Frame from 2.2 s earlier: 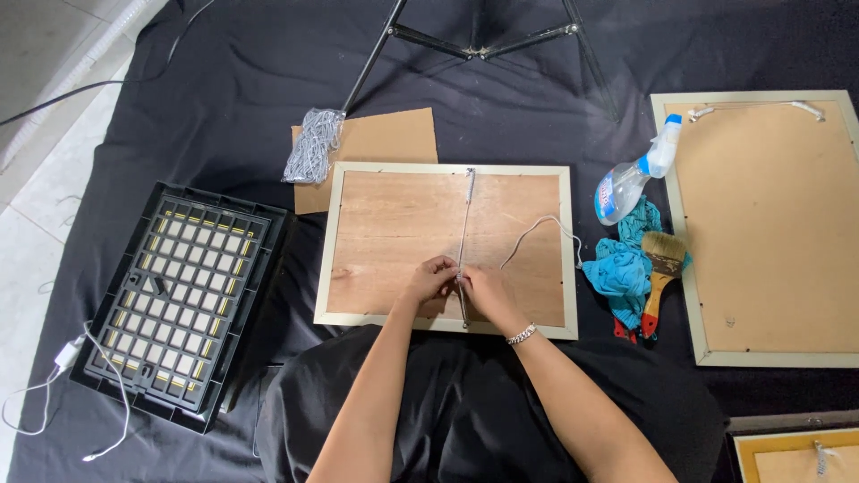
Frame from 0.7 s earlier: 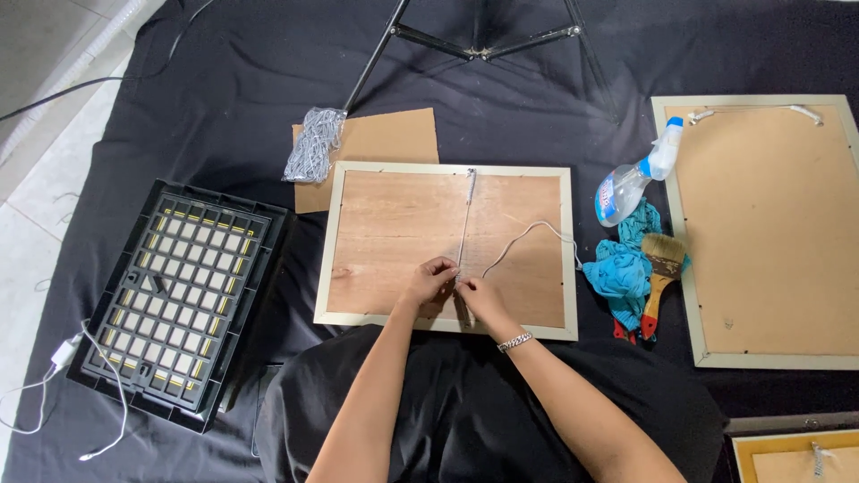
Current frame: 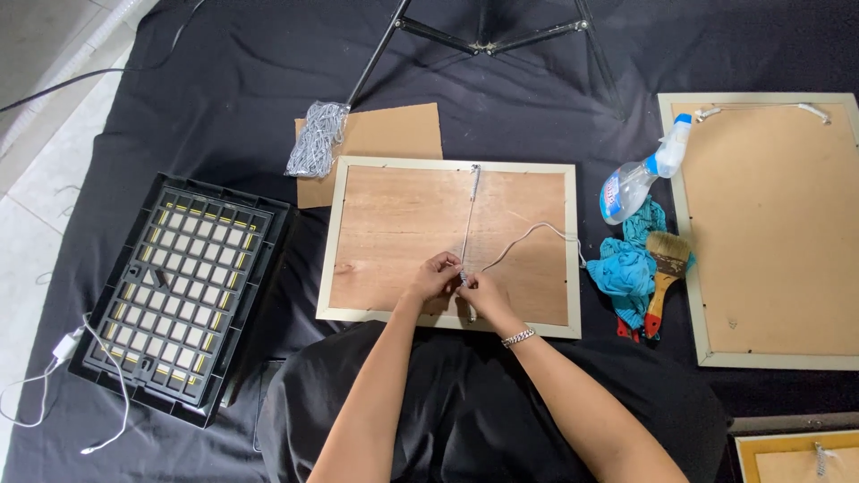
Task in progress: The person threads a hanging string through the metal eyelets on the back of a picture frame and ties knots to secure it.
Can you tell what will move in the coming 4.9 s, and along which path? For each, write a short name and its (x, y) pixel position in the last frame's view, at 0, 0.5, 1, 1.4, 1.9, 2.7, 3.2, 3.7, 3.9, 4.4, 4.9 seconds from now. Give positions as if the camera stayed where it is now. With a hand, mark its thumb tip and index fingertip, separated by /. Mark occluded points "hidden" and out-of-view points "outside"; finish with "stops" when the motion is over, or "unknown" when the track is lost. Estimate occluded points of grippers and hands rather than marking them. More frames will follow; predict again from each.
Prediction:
right hand: (455, 294)/(464, 293) (457, 286)/(463, 294) (467, 252)/(472, 261) (527, 223)/(526, 223) (448, 294)/(448, 272) (459, 283)/(465, 283) (459, 282)/(463, 281) (463, 281)/(468, 279) (462, 284)/(465, 284) (457, 292)/(456, 290) (452, 297)/(466, 297)

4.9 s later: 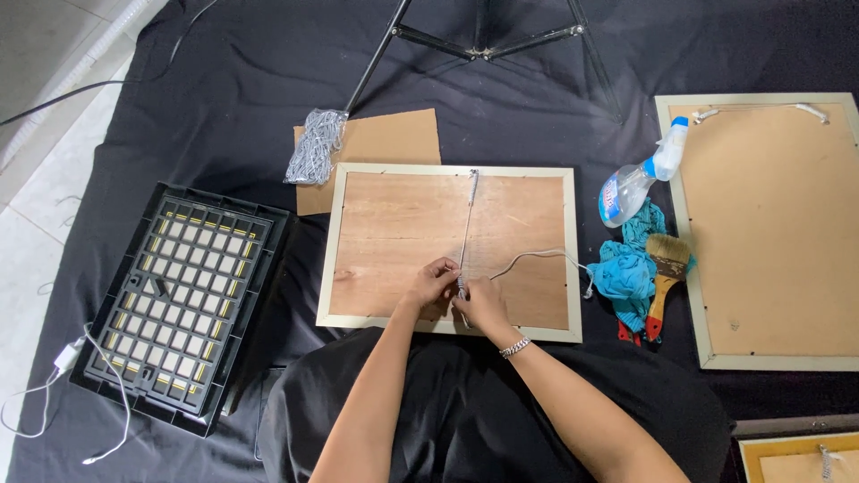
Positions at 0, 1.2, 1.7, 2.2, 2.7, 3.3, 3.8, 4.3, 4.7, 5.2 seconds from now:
right hand: (454, 301)/(467, 302) (451, 296)/(457, 308) (462, 261)/(465, 268) (529, 253)/(536, 246) (455, 287)/(461, 282) (462, 294)/(464, 296) (460, 289)/(462, 288) (461, 288)/(471, 284) (461, 291)/(465, 289) (452, 302)/(456, 304)

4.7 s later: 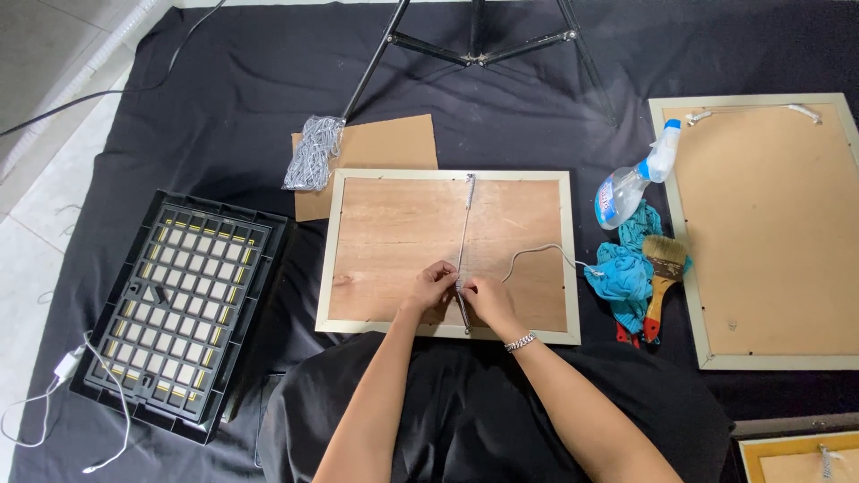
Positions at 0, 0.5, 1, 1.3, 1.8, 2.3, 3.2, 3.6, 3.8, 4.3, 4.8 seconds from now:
right hand: (461, 294)/(465, 291) (452, 304)/(456, 307) (457, 300)/(464, 305) (461, 298)/(469, 303) (464, 269)/(475, 290) (540, 244)/(548, 230) (459, 297)/(465, 300) (459, 292)/(463, 292) stops

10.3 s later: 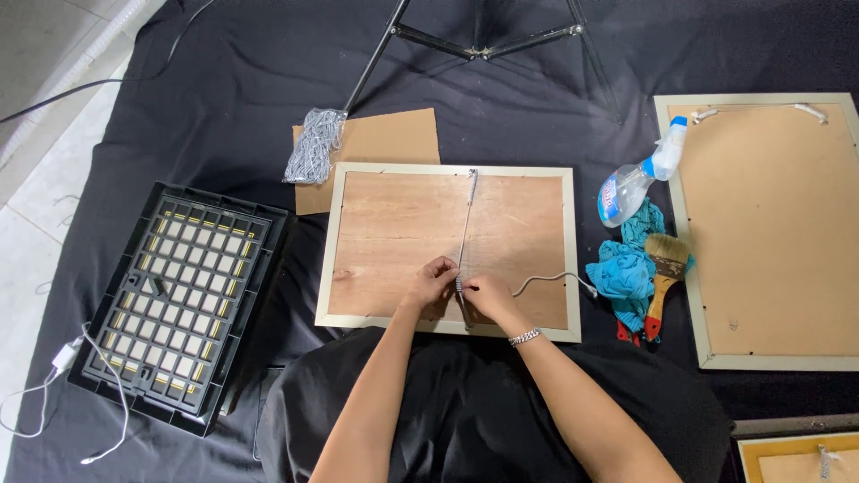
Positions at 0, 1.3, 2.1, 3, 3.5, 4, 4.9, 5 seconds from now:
right hand: (464, 292)/(461, 289) (450, 296)/(455, 299) (462, 303)/(471, 306) (495, 250)/(506, 268) (457, 287)/(464, 274) (458, 293)/(465, 291) stops

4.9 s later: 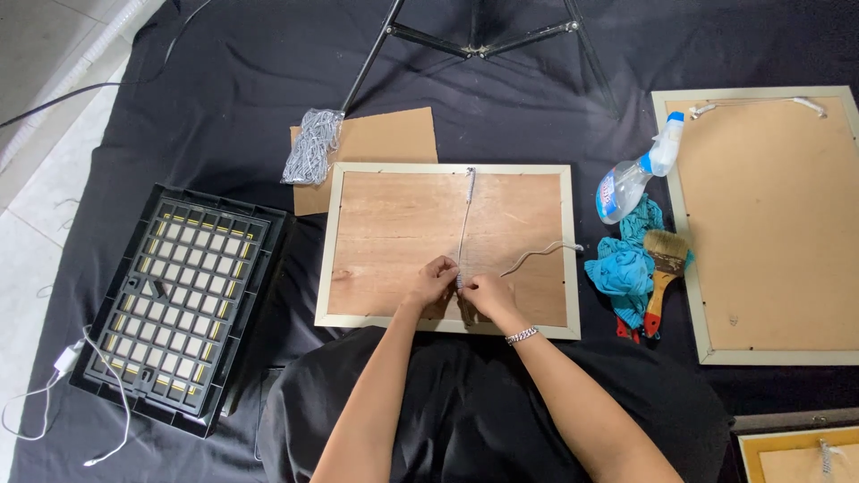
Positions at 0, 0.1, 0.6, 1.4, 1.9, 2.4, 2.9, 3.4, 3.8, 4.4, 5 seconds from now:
right hand: (461, 291)/(464, 290) (462, 293)/(464, 291) (462, 291)/(463, 289) (461, 288)/(461, 291) (456, 300)/(464, 303) (455, 297)/(464, 303) (459, 285)/(471, 296) (457, 282)/(464, 290) (512, 257)/(522, 241) (461, 295)/(465, 294) (463, 291)/(471, 289)

